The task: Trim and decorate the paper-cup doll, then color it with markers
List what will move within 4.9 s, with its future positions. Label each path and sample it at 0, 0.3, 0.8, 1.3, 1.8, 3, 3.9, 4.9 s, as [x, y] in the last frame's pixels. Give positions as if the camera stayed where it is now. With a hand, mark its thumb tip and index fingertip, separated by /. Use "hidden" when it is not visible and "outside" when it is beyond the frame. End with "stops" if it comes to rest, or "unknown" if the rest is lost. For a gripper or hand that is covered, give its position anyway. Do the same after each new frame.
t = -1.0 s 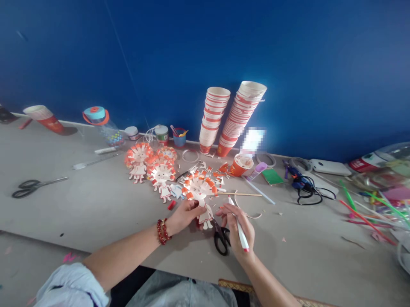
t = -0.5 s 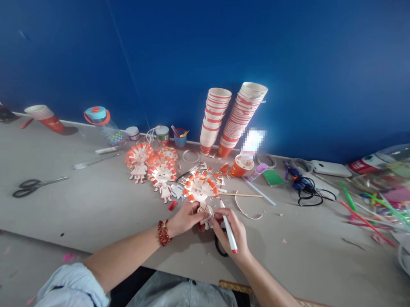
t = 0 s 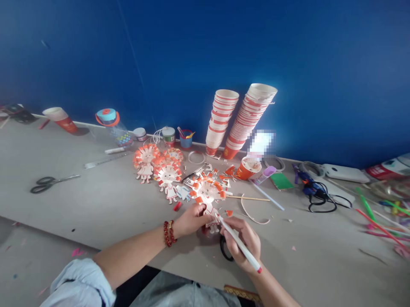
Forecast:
right hand: [228, 230]/[224, 222] [226, 233]/[224, 231] [224, 233]/[223, 236] [222, 233]/[221, 236] [220, 236]/[220, 239] [223, 234]/[223, 238] [222, 237]/[223, 241] [224, 239]/[224, 241]

